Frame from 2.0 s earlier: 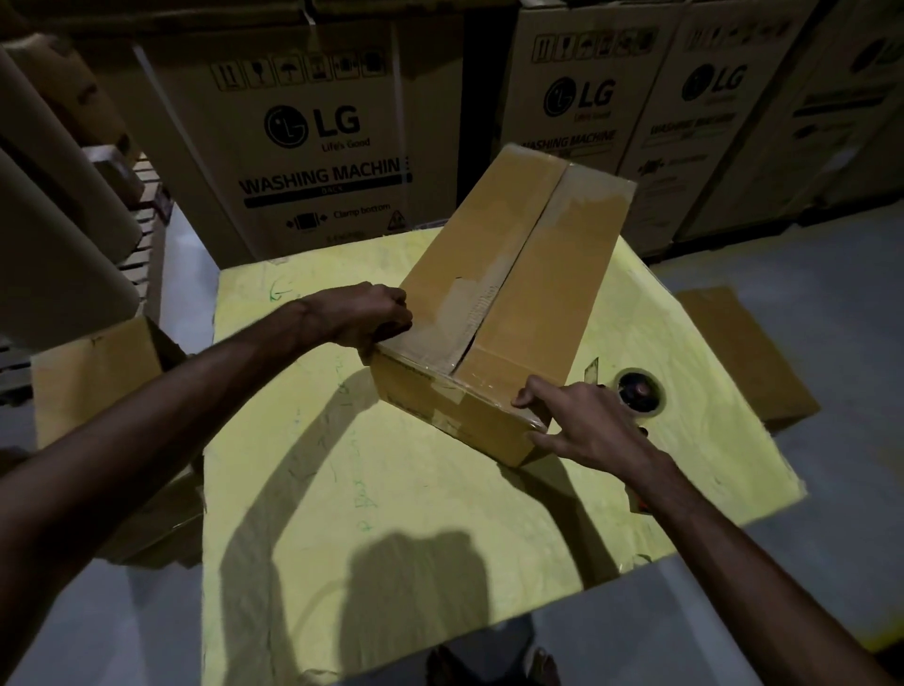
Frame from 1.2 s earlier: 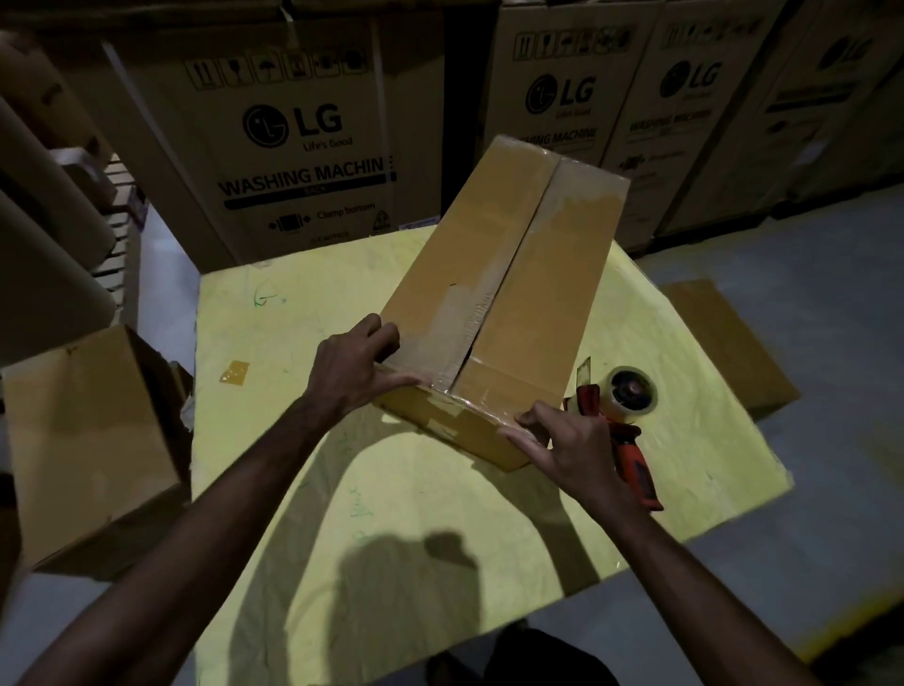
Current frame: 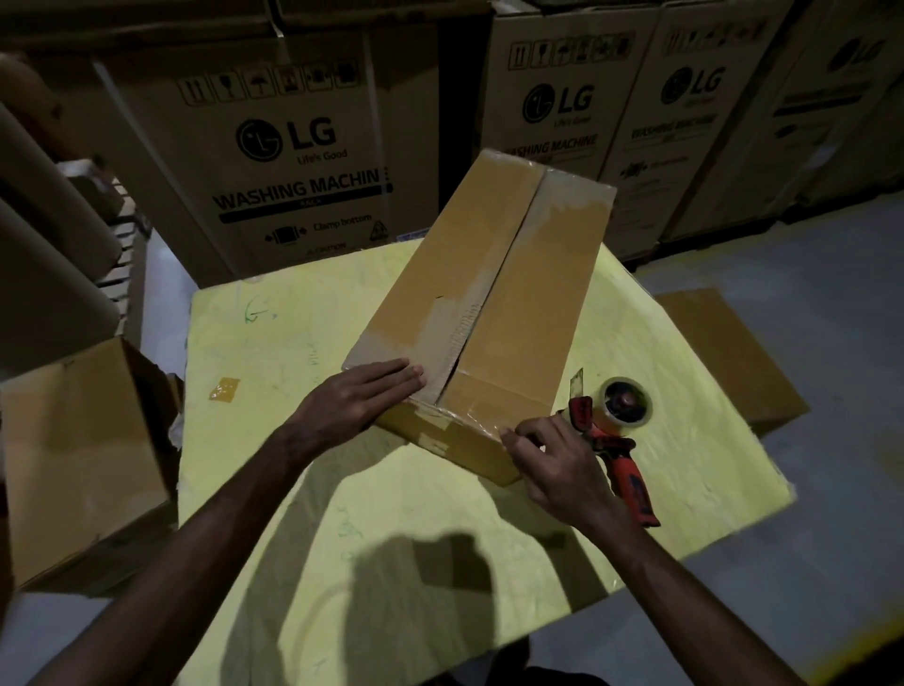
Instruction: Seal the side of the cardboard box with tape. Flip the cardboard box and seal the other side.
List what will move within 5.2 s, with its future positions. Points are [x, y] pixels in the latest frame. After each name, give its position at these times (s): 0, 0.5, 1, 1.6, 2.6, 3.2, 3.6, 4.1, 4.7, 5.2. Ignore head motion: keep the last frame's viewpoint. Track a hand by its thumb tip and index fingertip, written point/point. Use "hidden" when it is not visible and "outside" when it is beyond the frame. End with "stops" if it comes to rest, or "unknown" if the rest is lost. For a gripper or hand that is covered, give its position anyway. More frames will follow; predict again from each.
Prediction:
brown cardboard box with torn patches: [483, 307] [467, 317] [398, 315] [401, 315] [419, 345] [413, 345] [416, 350] [403, 328] [399, 316] [432, 324]
left hand: [394, 389]/[419, 371] [402, 293]/[349, 306] [358, 298]/[326, 277] [366, 329]/[336, 303] [243, 329]/[179, 334] [377, 326]/[334, 289] [375, 311]/[335, 276] [332, 273]/[300, 255] [476, 423]/[438, 363] [361, 378]/[327, 371]
right hand: [515, 441]/[510, 426] [470, 385]/[526, 360] [306, 447]/[330, 391] [540, 270]/[559, 272] [477, 463]/[544, 414] [403, 543]/[416, 493] [467, 387]/[477, 342] [472, 381]/[475, 341] [480, 383]/[482, 346] [488, 388]/[526, 351]

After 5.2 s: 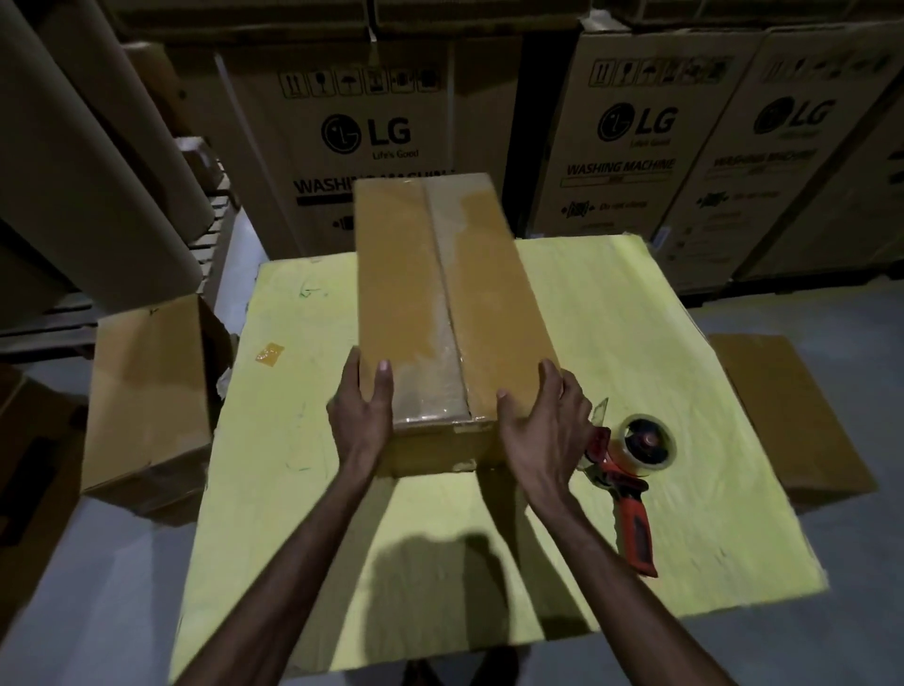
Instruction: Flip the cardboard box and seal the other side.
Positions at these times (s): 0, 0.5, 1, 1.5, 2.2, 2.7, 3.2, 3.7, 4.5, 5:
brown cardboard box with torn patches: [445, 318] [469, 294] [437, 279] stops
red tape dispenser: [624, 474] [624, 474] [622, 470] [651, 442] [522, 429] [509, 403] [478, 363] [376, 316] [436, 308] [463, 316]
left hand: [384, 361]/[356, 351] [365, 326]/[361, 319] [412, 455]/[422, 455] [452, 411]/[468, 441] [446, 412]/[466, 437] [429, 418]/[455, 433] [401, 405]/[422, 412] [353, 360]/[369, 358] [301, 339]/[309, 350] [329, 343]/[339, 351]
right hand: [503, 393]/[547, 363] [628, 422]/[658, 420] [609, 514]/[618, 521] [647, 494]/[641, 503] [566, 480]/[575, 446] [543, 451]/[551, 420] [523, 397]/[528, 363] [440, 341]/[448, 309] [517, 330]/[505, 301] [544, 341]/[534, 310]

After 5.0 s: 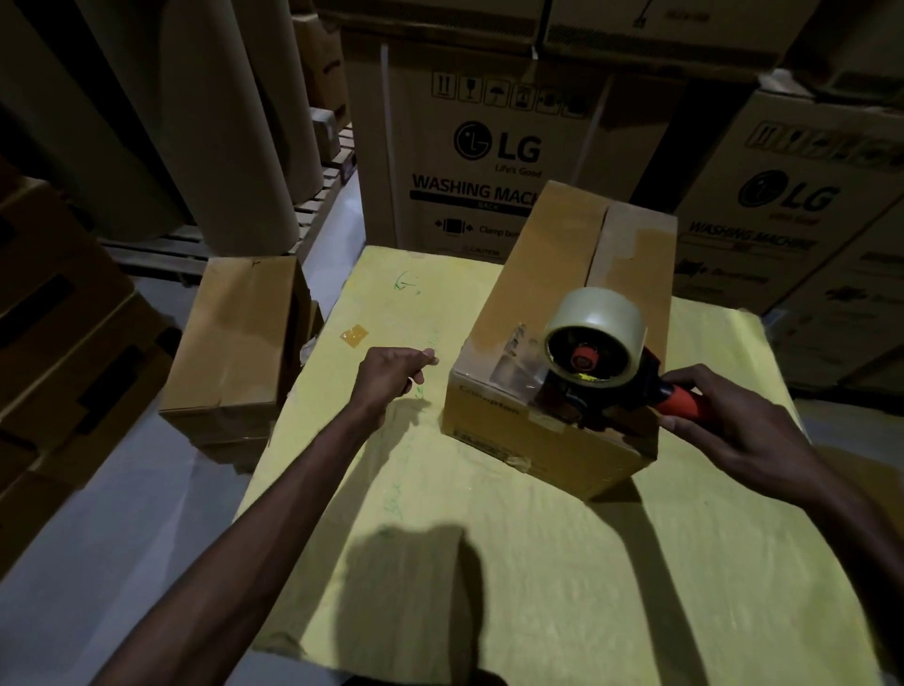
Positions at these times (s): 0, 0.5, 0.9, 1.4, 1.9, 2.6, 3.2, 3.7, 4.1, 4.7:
red tape dispenser: [596, 375] [593, 380] [589, 383] [586, 373] [583, 371] [591, 391] [636, 414] [643, 418] [699, 438] [744, 455]
left hand: [427, 350]/[433, 360] [447, 363]/[449, 376] [426, 368]/[427, 365] [485, 364]/[457, 399] [486, 364]/[466, 392] [482, 371]/[468, 390] [515, 384]/[514, 363] [536, 461]/[570, 421] [542, 431]/[575, 404] [618, 466]/[630, 420]
right hand: [668, 422]/[661, 383] [668, 425]/[656, 386] [666, 422]/[658, 388] [673, 424]/[662, 381] [689, 421]/[668, 372] [674, 442]/[656, 395] [736, 465]/[721, 416] [742, 476]/[726, 423] [815, 506]/[795, 445] [832, 522]/[825, 473]

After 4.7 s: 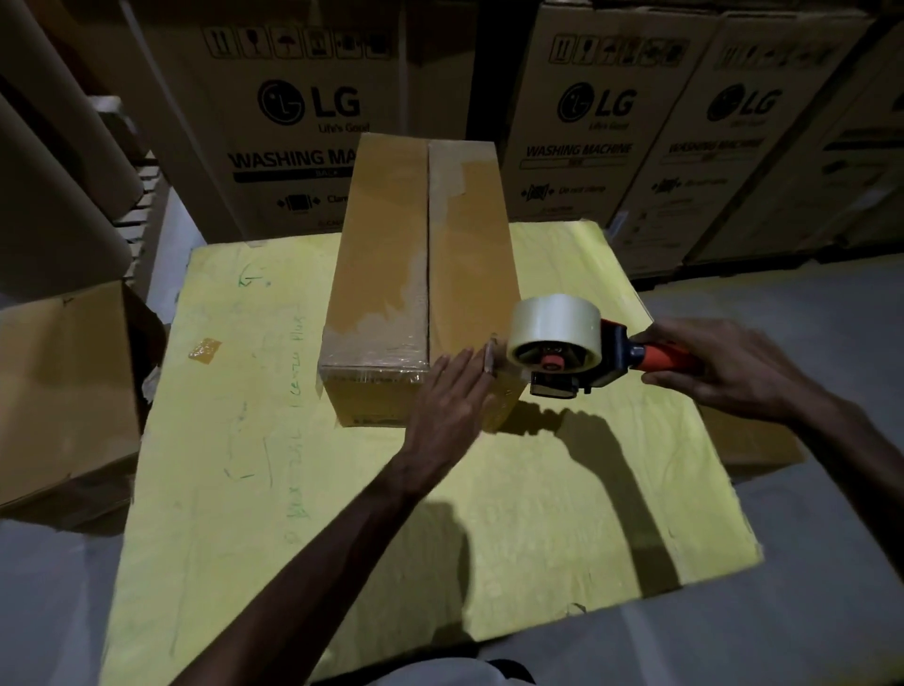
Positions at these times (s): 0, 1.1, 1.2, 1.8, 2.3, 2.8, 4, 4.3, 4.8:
red tape dispenser: [576, 354] [577, 386] [576, 392] [573, 394] [581, 412] [602, 427] [581, 377] [578, 384] [578, 384]
left hand: [487, 398]/[484, 353] [516, 388]/[507, 347] [510, 389]/[510, 349] [504, 380]/[514, 347] [498, 385]/[512, 350] [498, 371]/[505, 345] [527, 392]/[506, 348] [450, 376]/[452, 357] [431, 366]/[421, 354]
right hand: [648, 387]/[636, 348] [604, 423]/[608, 403] [596, 434]/[603, 411] [598, 440]/[616, 421] [621, 452]/[633, 426] [625, 471]/[640, 459] [570, 395]/[586, 383] [492, 348]/[482, 340] [431, 368]/[446, 354]

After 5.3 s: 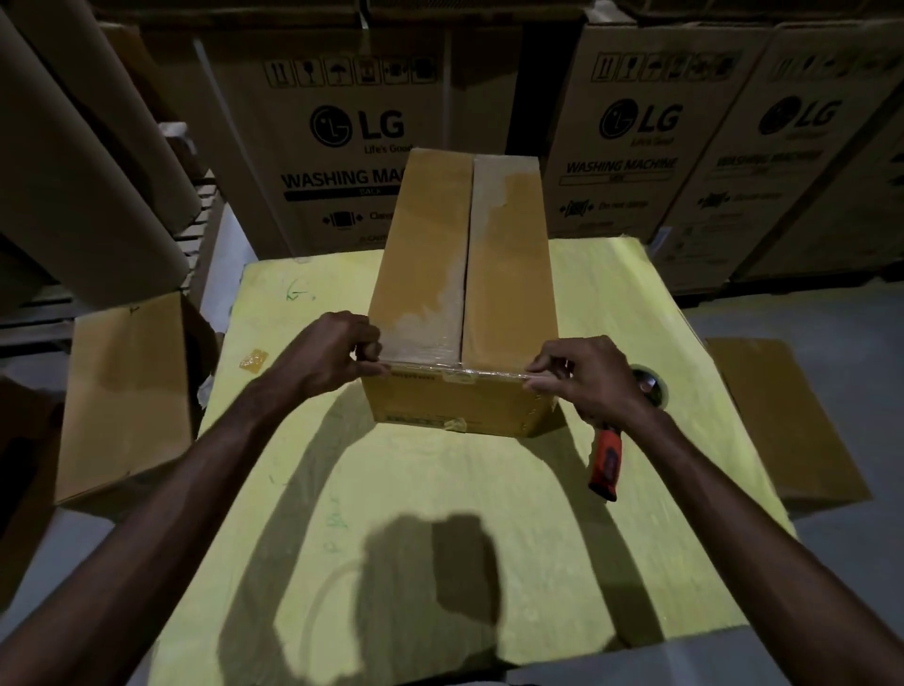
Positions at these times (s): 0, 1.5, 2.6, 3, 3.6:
brown cardboard box with torn patches: [463, 294] [464, 295] [463, 289] [464, 290] [534, 267]
left hand: [384, 374]/[360, 361] [379, 388]/[372, 356] [375, 300]/[382, 315] [418, 296]/[403, 296] [488, 295]/[444, 276]
right hand: [526, 385]/[531, 371] [531, 409]/[543, 359] [553, 320]/[544, 334] [508, 306]/[539, 313] [600, 313]/[615, 287]

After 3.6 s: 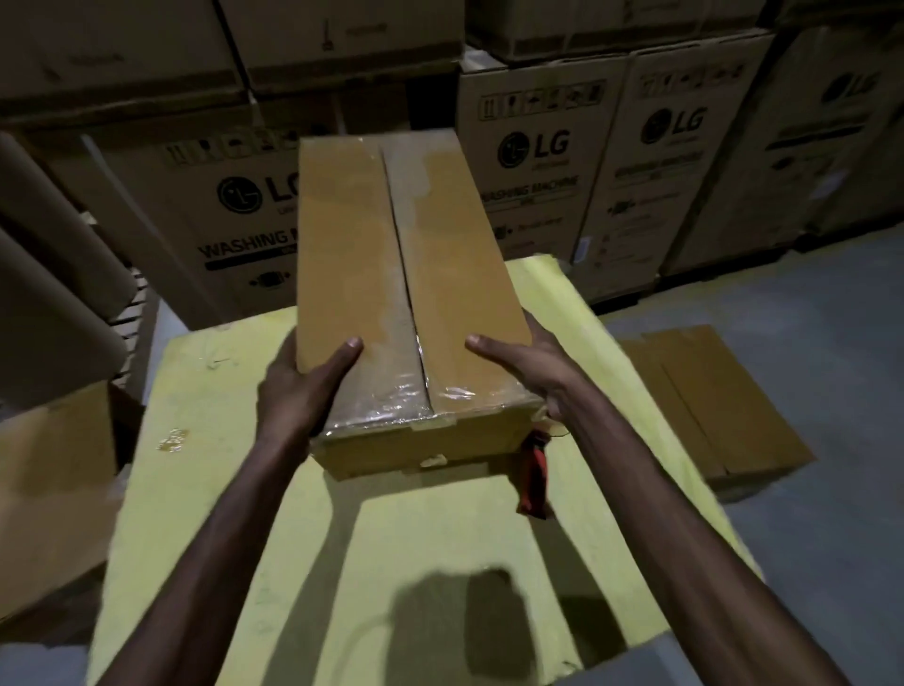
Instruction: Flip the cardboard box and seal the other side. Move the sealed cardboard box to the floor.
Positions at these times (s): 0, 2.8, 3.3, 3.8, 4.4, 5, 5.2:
brown cardboard box with torn patches: [414, 304] hidden [672, 378] [672, 378] [672, 378] hidden hidden

